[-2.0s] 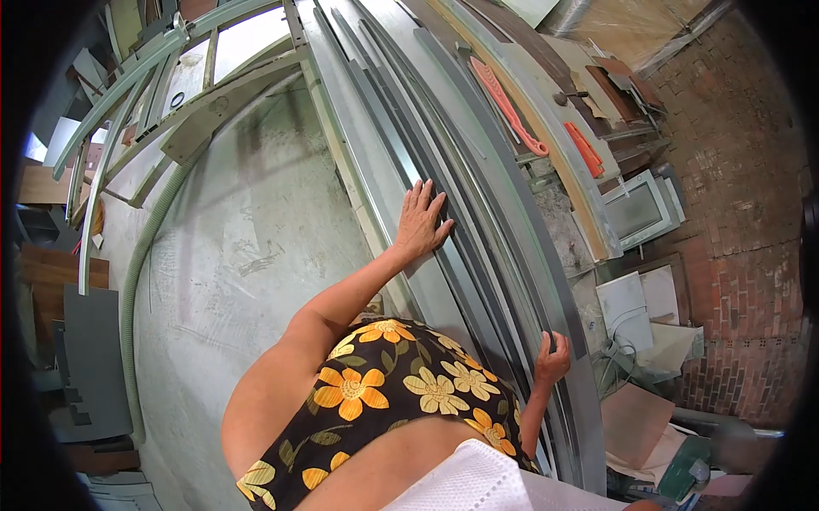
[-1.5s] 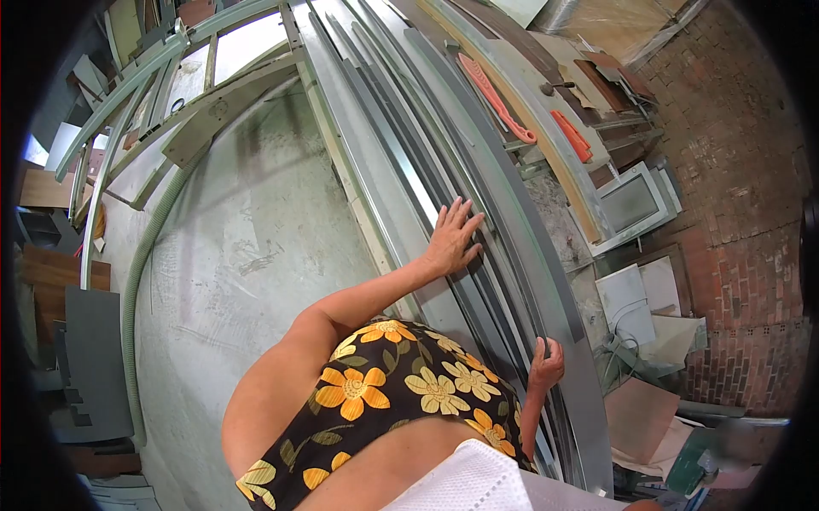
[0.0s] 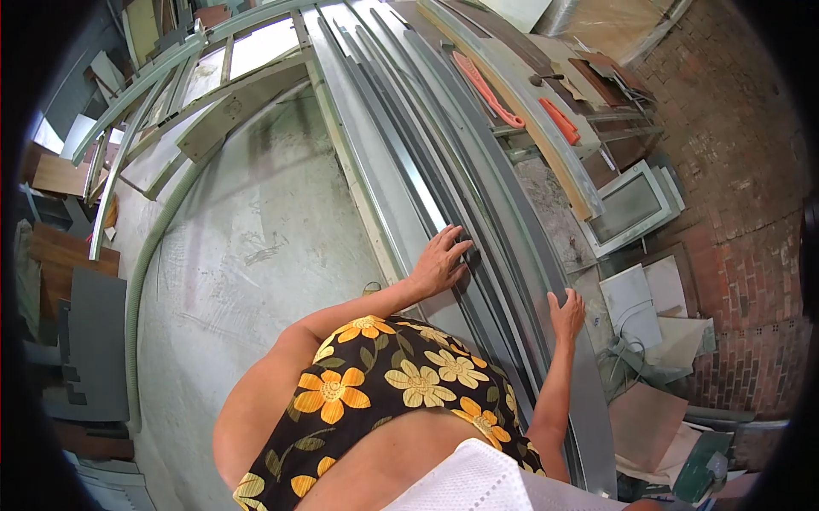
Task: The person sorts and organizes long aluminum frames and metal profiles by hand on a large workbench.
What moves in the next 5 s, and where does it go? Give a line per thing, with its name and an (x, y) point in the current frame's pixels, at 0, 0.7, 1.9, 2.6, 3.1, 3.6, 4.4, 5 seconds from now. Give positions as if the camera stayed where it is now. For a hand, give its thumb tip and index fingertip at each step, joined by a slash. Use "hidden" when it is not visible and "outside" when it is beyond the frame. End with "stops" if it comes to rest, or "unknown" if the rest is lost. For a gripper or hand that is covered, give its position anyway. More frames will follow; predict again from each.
wide dark gray strip: (499, 176) (491, 178) (439, 184) (452, 209) stops
sliding saw table with crosscut fence: (477, 252) (477, 252) (477, 252) (473, 243) (430, 269) (453, 276) (452, 272) (460, 264)
left hand: (463, 265)/(470, 243) (509, 251)/(496, 240) (461, 258)/(452, 239) (399, 209)/(373, 195) (386, 183)/(381, 201) (394, 170)/(391, 193) (390, 169)/(387, 173) (392, 179)/(385, 198)
right hand: (552, 295)/(569, 289) (520, 326)/(543, 316) (489, 322)/(510, 307) (495, 341)/(507, 328) (495, 404)/(507, 397) (551, 461)/(562, 469) (554, 467)/(561, 476) (556, 468)/(560, 477)

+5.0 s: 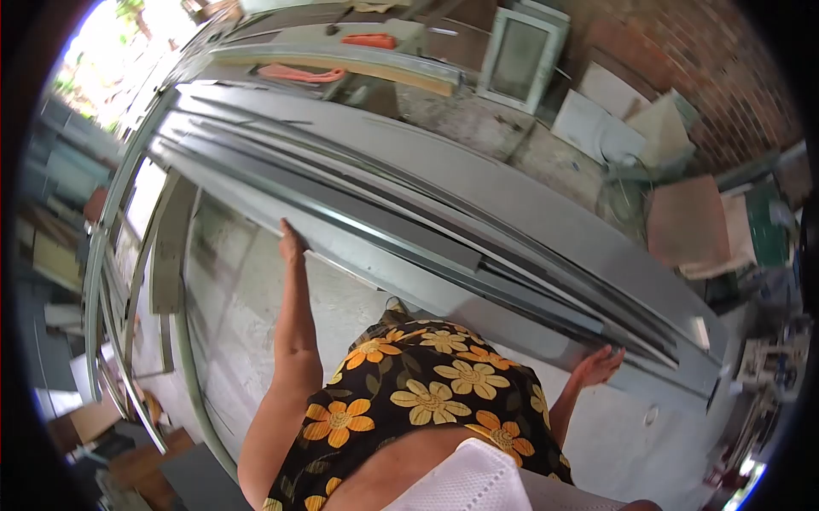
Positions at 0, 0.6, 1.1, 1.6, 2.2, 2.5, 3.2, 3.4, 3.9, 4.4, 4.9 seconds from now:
sliding saw table with crosscut fence: (416, 224) (391, 215) (386, 194) (392, 190) (403, 192) (401, 191) (397, 188) (394, 185) (393, 186) (379, 183) (370, 179)
left hand: (282, 216)/(295, 233) (289, 218)/(303, 239) (296, 221)/(311, 245) (313, 227)/(334, 258) (327, 235)/(345, 267) (332, 238)/(350, 263) (353, 247)/(369, 272) (361, 252)/(378, 278) (291, 213)/(306, 236) (288, 205)/(303, 230) (289, 205)/(307, 234)
right hand: (611, 346)/(624, 349) (620, 349)/(635, 352) (645, 359)/(657, 364) (668, 370)/(685, 371) (699, 293)/(710, 285) (672, 241)/(680, 228) (580, 204)/(584, 186) (550, 199)/(554, 182) (386, 271)/(378, 232) (349, 265)/(324, 252) (355, 270)/(333, 265)

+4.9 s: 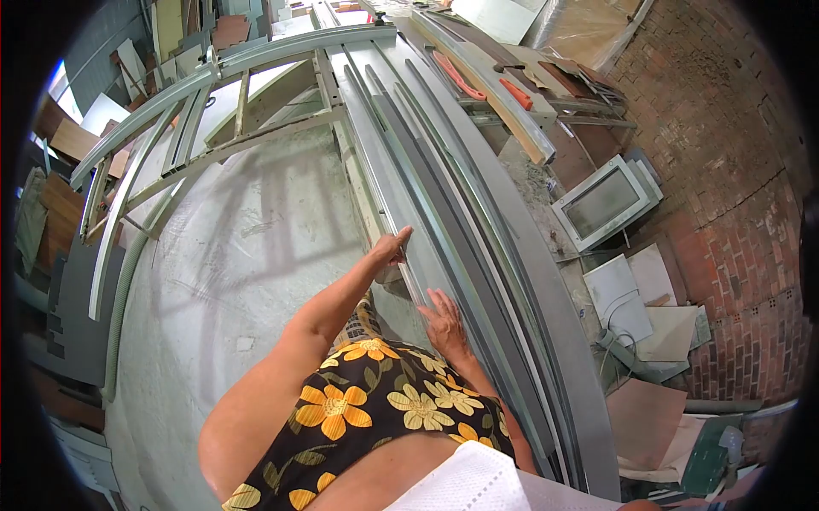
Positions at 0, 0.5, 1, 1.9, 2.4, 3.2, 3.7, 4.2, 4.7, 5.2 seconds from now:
long narrow dark gray strip: (532, 284) (532, 284) (532, 284) (532, 284) (532, 284) (532, 284) (532, 284) (532, 284) (532, 284) (519, 253)
left hand: (410, 226)/(402, 254) (414, 238)/(405, 261) (418, 249)/(409, 269) (419, 253)/(409, 272) (419, 252)/(410, 274) (419, 253)/(411, 276) (420, 256)/(410, 279) (419, 258)/(411, 279) (420, 262)/(409, 281) (394, 233)/(392, 252)
right hand: (435, 321)/(423, 306) (438, 334)/(427, 321) (440, 342)/(432, 330) (443, 335)/(439, 323) (443, 332)/(439, 320) (444, 328)/(440, 317) (443, 312)/(442, 304) (434, 300)/(432, 290) (451, 283)/(449, 273) (517, 284)/(523, 274)

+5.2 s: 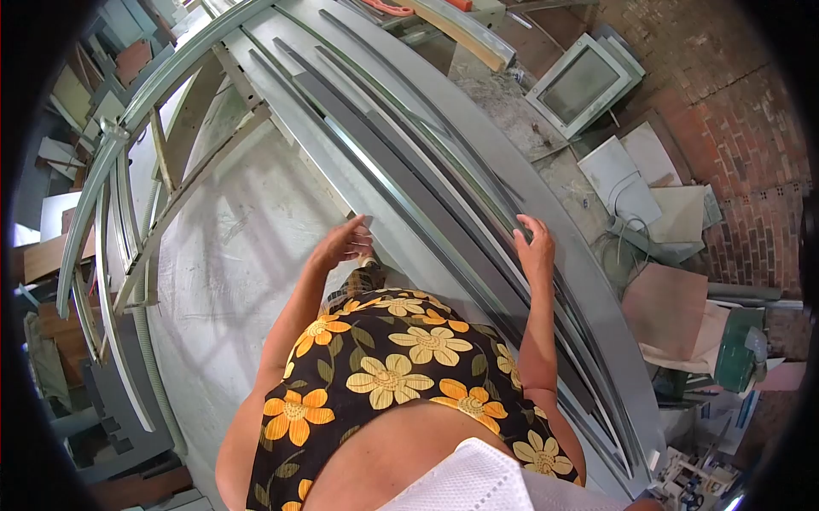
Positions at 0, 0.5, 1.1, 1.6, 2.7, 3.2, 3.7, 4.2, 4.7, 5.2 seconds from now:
long narrow dark gray strip: (514, 217) (513, 200) (489, 159) (478, 136) (544, 179) (526, 162) (527, 154) (520, 148) (517, 142) (509, 126)
left hand: (361, 215)/(367, 234) (337, 174)/(337, 180) (431, 127)/(424, 105) (453, 127)/(459, 96) (461, 125)/(468, 112) (471, 117)/(475, 99) (473, 117)/(474, 94) (475, 119)/(476, 93) (473, 116)/(471, 88) (463, 100)/(460, 71)
right hand: (518, 231)/(522, 217) (536, 238)/(541, 228) (502, 184)/(507, 170) (487, 159)/(491, 146) (582, 242)/(586, 232) (574, 238)/(579, 229) (568, 229)/(573, 219) (567, 228)/(572, 219) (565, 221)/(570, 212) (554, 202)/(559, 192)

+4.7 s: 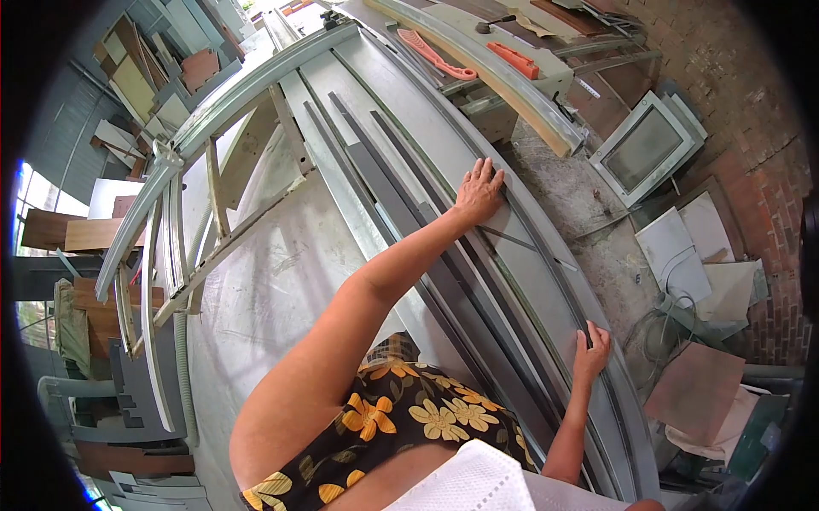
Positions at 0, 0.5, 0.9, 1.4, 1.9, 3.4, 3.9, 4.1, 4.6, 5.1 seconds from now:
long narrow dark gray strip: (537, 240) (530, 222) (544, 242) (560, 252) (556, 255) (548, 237) (552, 235) (554, 238) (555, 242) (565, 258)
short thin gray offcut: (514, 239) (514, 239) (514, 239) (506, 221) (489, 236) (478, 232) hidden hidden hidden hidden
left hand: (499, 202)/(500, 170) (491, 182)/(490, 148) (502, 206)/(503, 182) (495, 214)/(495, 210) (502, 261)/(510, 248) (510, 238)/(523, 216) (528, 245)/(543, 214) (538, 250)/(555, 217) (542, 253)/(551, 221) (537, 250)/(553, 224)
right hand: (581, 332)/(589, 322) (573, 309)/(582, 298) (573, 303)/(581, 292) (577, 298)/(586, 286) (568, 298)/(577, 286) (571, 290)/(578, 276) (572, 285)/(578, 270) stops

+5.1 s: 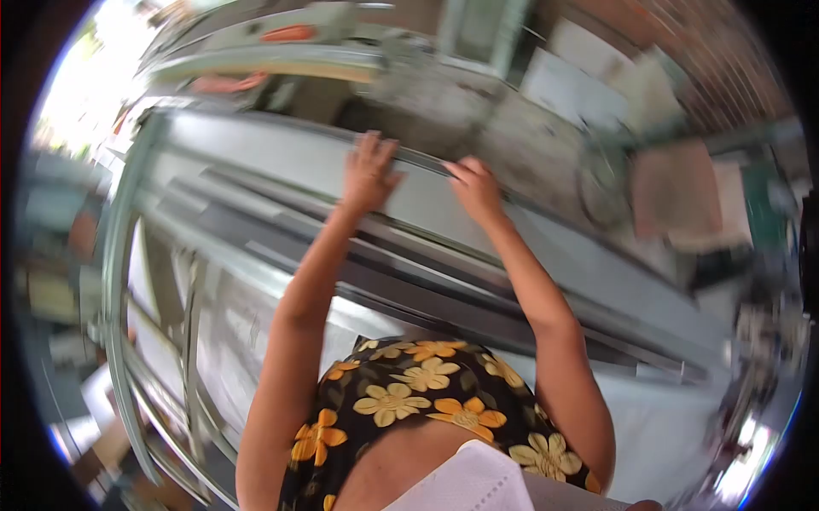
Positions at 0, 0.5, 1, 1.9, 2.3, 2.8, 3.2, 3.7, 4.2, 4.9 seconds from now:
long narrow dark gray strip: (429, 162) (456, 179) (428, 164) (420, 157) (419, 157) (419, 156) (416, 154) (414, 152) (401, 151) (363, 141)
sliding saw table with crosscut fence: (404, 262) (404, 262) (404, 262) (384, 239) (384, 241) (383, 240) (380, 237) (378, 235) (367, 232) (345, 225)
left hand: (397, 174)/(392, 142) (399, 178)/(395, 145) (396, 177)/(384, 141) (248, 262)/(241, 273) (247, 262)/(243, 273) (246, 262)/(241, 275) (245, 262)/(240, 274) (243, 261)/(238, 272) (238, 259)/(234, 270) (229, 253)/(226, 264)
right hand: (455, 182)/(447, 166) (543, 224)/(546, 211) (551, 219)/(551, 209) (553, 219)/(553, 208) (547, 218)/(548, 206) (541, 215)/(541, 202) (540, 214)/(540, 201) (532, 211)/(532, 199) (512, 202)/(511, 190) (447, 174)/(449, 161)

